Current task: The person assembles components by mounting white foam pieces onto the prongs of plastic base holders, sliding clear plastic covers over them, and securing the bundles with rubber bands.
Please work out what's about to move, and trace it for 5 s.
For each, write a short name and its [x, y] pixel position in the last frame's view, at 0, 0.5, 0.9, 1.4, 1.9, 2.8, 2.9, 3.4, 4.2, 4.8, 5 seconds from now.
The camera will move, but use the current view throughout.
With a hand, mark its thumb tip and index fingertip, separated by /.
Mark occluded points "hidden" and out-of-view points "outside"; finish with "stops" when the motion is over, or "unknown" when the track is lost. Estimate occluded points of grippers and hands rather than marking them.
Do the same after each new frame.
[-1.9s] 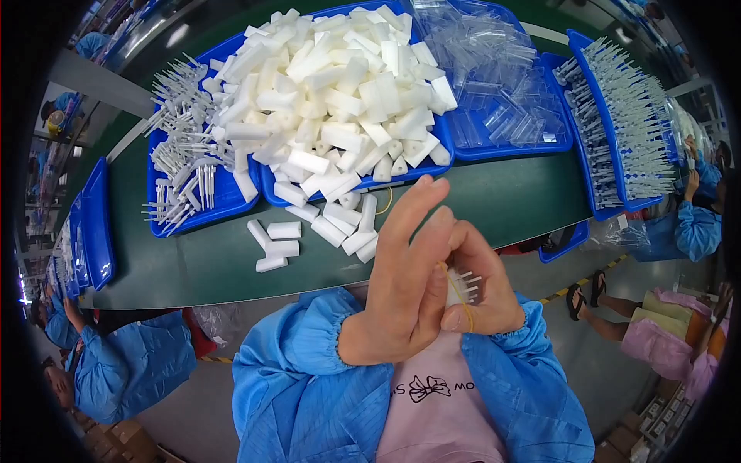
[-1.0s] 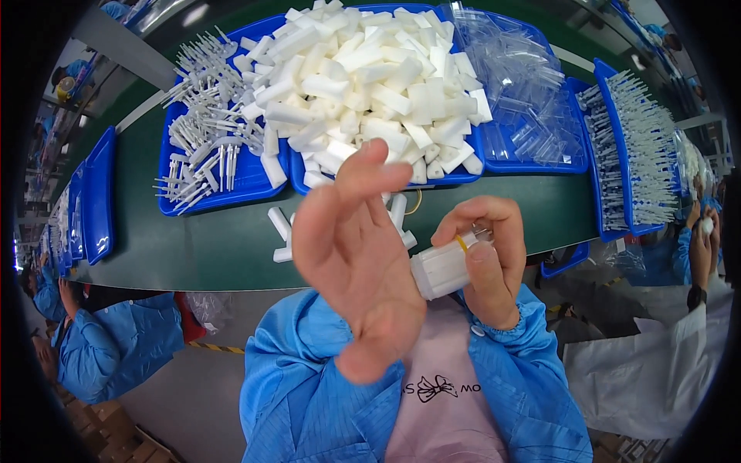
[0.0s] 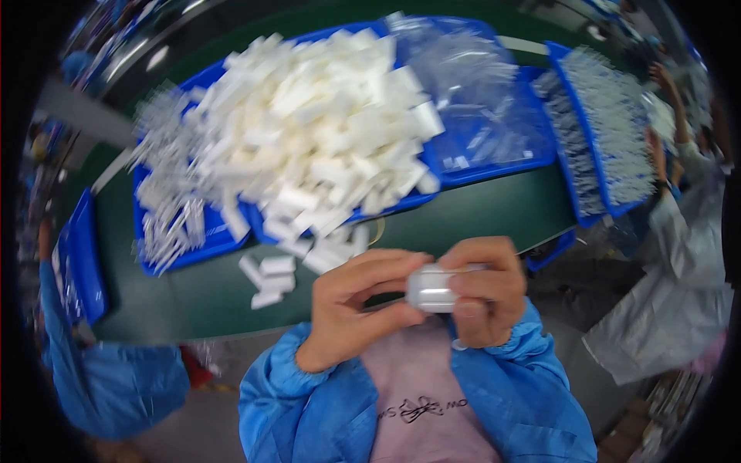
rubber-banded foam and plastic assembly: [438, 289] hidden hidden hidden hidden outside outside outside [277, 23] stops
pronged plastic base holder: hidden hidden hidden hidden hidden [186, 228] [184, 224] [190, 263] [195, 282] [361, 346] [374, 336]
white foam piece: hidden hidden hidden hidden hidden hidden hidden hidden outside [428, 263] [423, 258]
left hand: [416, 320]/[414, 255] [211, 280]/[193, 229] [153, 275]/[147, 234] [155, 248]/[164, 234] [175, 209]/[171, 196] [190, 225]/[178, 207] [184, 238]/[175, 211] [191, 285]/[178, 253] [207, 296]/[196, 297] [347, 361]/[343, 344] [360, 354]/[358, 335]
right hand: [444, 304]/[452, 276] [426, 243]/[446, 237] [426, 247]/[445, 244] [437, 240]/[452, 244] [445, 240]/[461, 241] outside [359, 1]/outside [331, 26]/[342, 25] outside [444, 254]/[432, 234] [441, 245]/[430, 231]

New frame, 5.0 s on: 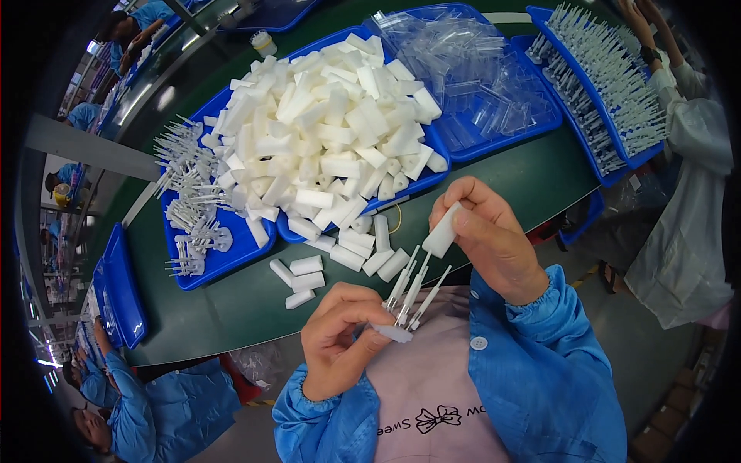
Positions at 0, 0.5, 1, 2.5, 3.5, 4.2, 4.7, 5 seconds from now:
pronged plastic base holder: [402, 315] [401, 313] [395, 308] [408, 263] [418, 260] [426, 271] [425, 278] [434, 265]
white foam piece: [443, 230] [443, 258] [412, 293] [430, 254] [441, 249] [448, 261] [447, 269] [457, 257]
white foam piece: hidden hidden hidden [458, 184] [449, 195] [459, 214] [447, 259] [448, 244]
left hand: [389, 334]/[385, 314] [392, 334]/[388, 312] [397, 329]/[372, 287] [400, 284]/[402, 268] [397, 301]/[425, 266] [401, 309]/[430, 283] [421, 292]/[397, 261] [420, 282]/[408, 249]
right hand: [458, 215]/[448, 203] [456, 236]/[448, 230] [459, 211]/[447, 189] [470, 165]/[452, 170] [458, 188]/[445, 178] [470, 207]/[459, 194] [455, 253]/[447, 238] [460, 249]/[453, 222]

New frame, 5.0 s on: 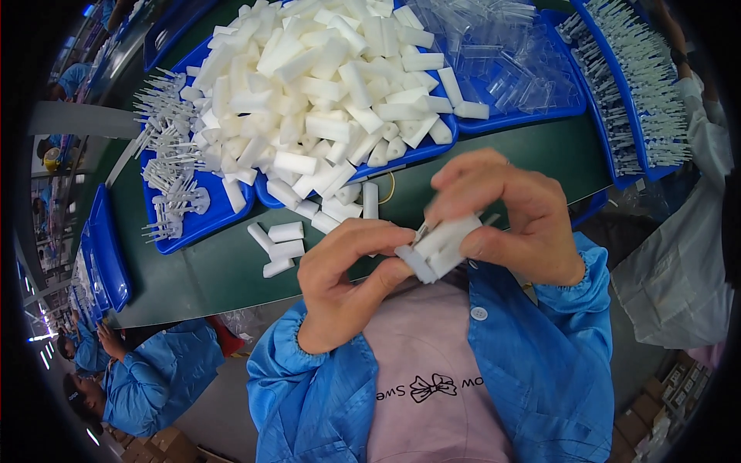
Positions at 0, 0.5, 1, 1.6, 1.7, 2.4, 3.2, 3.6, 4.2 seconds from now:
pronged plastic base holder: [426, 257] [394, 234] [443, 252] [437, 255] [439, 265] [404, 231] [437, 258] [439, 265] [407, 226]
white foam piece: [454, 251] [417, 221] [465, 240] hidden hidden hidden hidden hidden hidden
white foam piece: [446, 235] [409, 211] [453, 233] hidden hidden hidden hidden hidden hidden
white foam piece: hidden [463, 186] [479, 162] [461, 217] [457, 240] [424, 214] [462, 242] hidden hidden
white foam piece: [471, 110] [471, 110] [471, 110] [471, 110] [471, 110] [476, 114] [480, 186] [460, 253] [429, 214]
left hand: [408, 268]/[398, 232] [384, 251]/[378, 224] [424, 277]/[442, 259] [415, 287]/[443, 267] [423, 284]/[438, 260] [392, 250]/[393, 229] [405, 282]/[437, 263] [422, 275]/[426, 255] [394, 258]/[404, 233]
right hand: [459, 246]/[455, 213] [468, 204]/[456, 175] [502, 152]/[472, 123] [477, 187]/[462, 177] [468, 219]/[457, 201] [478, 128]/[478, 105] [502, 166]/[487, 139] [476, 227]/[459, 191] [448, 121]/[441, 96]

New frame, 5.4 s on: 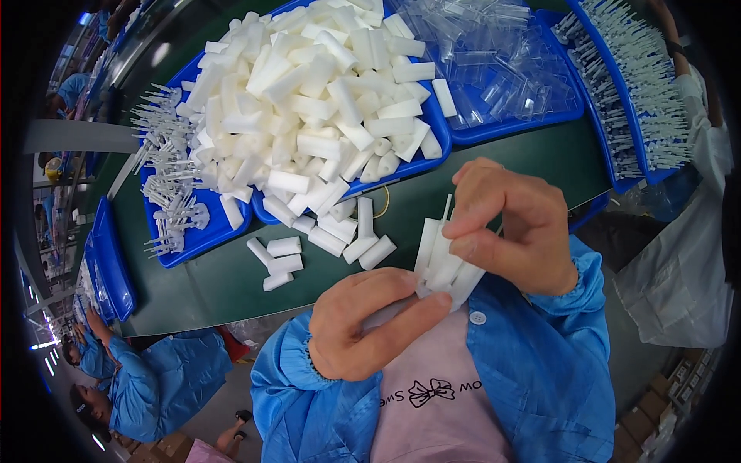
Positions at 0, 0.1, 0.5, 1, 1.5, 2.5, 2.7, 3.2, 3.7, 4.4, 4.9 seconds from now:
pronged plastic base holder: [438, 281] [438, 284] [428, 259] [423, 259] [419, 260] [430, 273] [431, 269] [437, 265] [452, 262] [452, 246] [460, 259]
white foam piece: [465, 281] [463, 287] [447, 248] hidden hidden hidden hidden hidden hidden hidden hidden
white foam piece: [447, 259] [446, 267] [427, 237] hidden hidden hidden hidden hidden hidden hidden hidden
clear plastic cover: hidden hidden hidden hidden [473, 58] [519, 194] [513, 218] [525, 202] [511, 160] [506, 168] [519, 186]
left hand: [423, 309]/[439, 294] [427, 305]/[433, 289] [414, 291]/[415, 273] unknown
right hand: [451, 244]/[453, 231] [450, 253]/[453, 242] [493, 131]/[484, 120] [495, 101]/[487, 87] [505, 77]/[489, 63] [536, 180]/[526, 113] [526, 210]/[530, 145] [538, 195]/[547, 126] [517, 132]/[475, 90] [507, 146]/[482, 108] [523, 205]/[507, 123]

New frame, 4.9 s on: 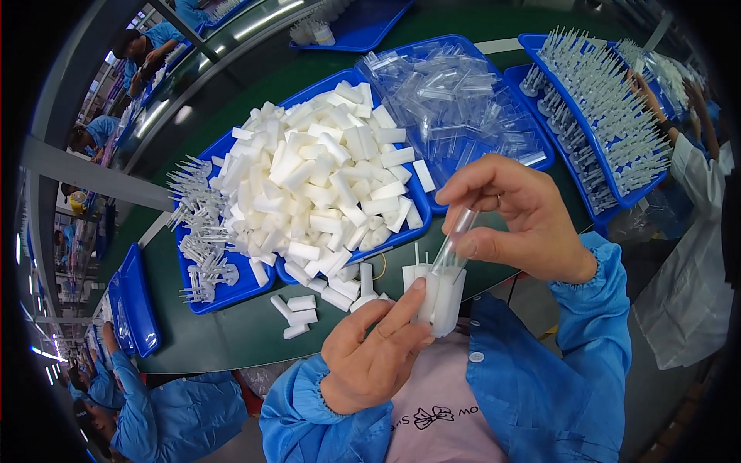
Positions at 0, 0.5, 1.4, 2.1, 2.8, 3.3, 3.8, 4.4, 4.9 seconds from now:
pronged plastic base holder: [433, 304] [439, 307] [430, 309] [413, 292] [414, 292] [408, 288] [377, 273] [371, 266] [386, 269]
clear plastic cover: [455, 243] [455, 260] [455, 315] [432, 305] [420, 309] [429, 300] [398, 279] [393, 270] [404, 276]
left hand: [420, 330]/[417, 327] [424, 333]/[422, 326] [413, 353]/[379, 287] [407, 314]/[396, 273] [397, 292]/[403, 272] [420, 344]/[381, 263] [386, 305]/[344, 255] [380, 299]/[344, 253] [392, 303]/[362, 262]
right hand: [458, 256]/[444, 199] [455, 274]/[440, 223] [461, 328]/[467, 292] [430, 315]/[431, 291] [425, 316]/[409, 295] [442, 307]/[456, 276] [473, 195]/[491, 159] [463, 137]/[461, 127] [475, 223]/[469, 175]

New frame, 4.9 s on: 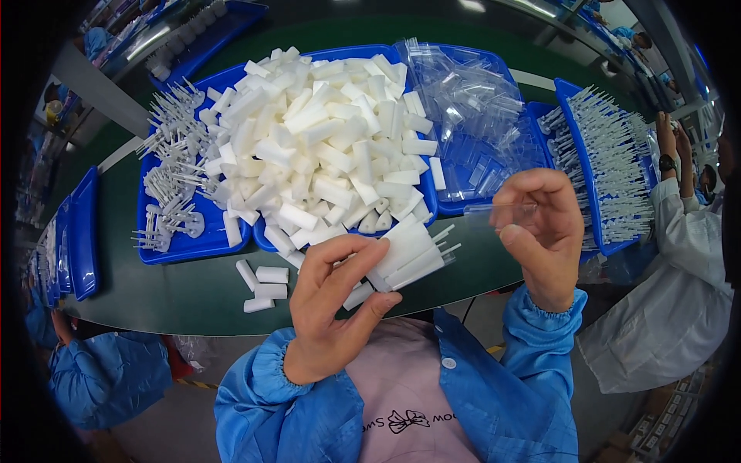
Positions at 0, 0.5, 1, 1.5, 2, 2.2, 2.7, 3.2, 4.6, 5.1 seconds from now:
pronged plastic base holder: [401, 259] [406, 267] [412, 264] [413, 266] [413, 267] [402, 269] [375, 263] [398, 276] [377, 280] [387, 263]
clear plastic cover: [498, 215] [494, 218] [479, 233] [473, 231] [467, 231] [457, 240] [455, 244] [460, 261] [431, 273] [446, 247]
left hand: [394, 297]/[381, 246] [399, 301]/[392, 248] [408, 304]/[399, 245] [404, 303]/[407, 255] [406, 307]/[415, 262] [407, 306]/[375, 253] [361, 290]/[357, 266] [375, 300]/[389, 256] [383, 294]/[377, 275] [376, 296]/[354, 237]
right hand: [504, 234]/[514, 188] [512, 230]/[512, 206] [494, 248]/[510, 177] [492, 251]/[509, 192] [485, 251]/[495, 198] [483, 255]/[485, 216] [468, 254]/[460, 211] [474, 273]/[472, 241] [448, 263]/[461, 250] [474, 242]/[483, 221]

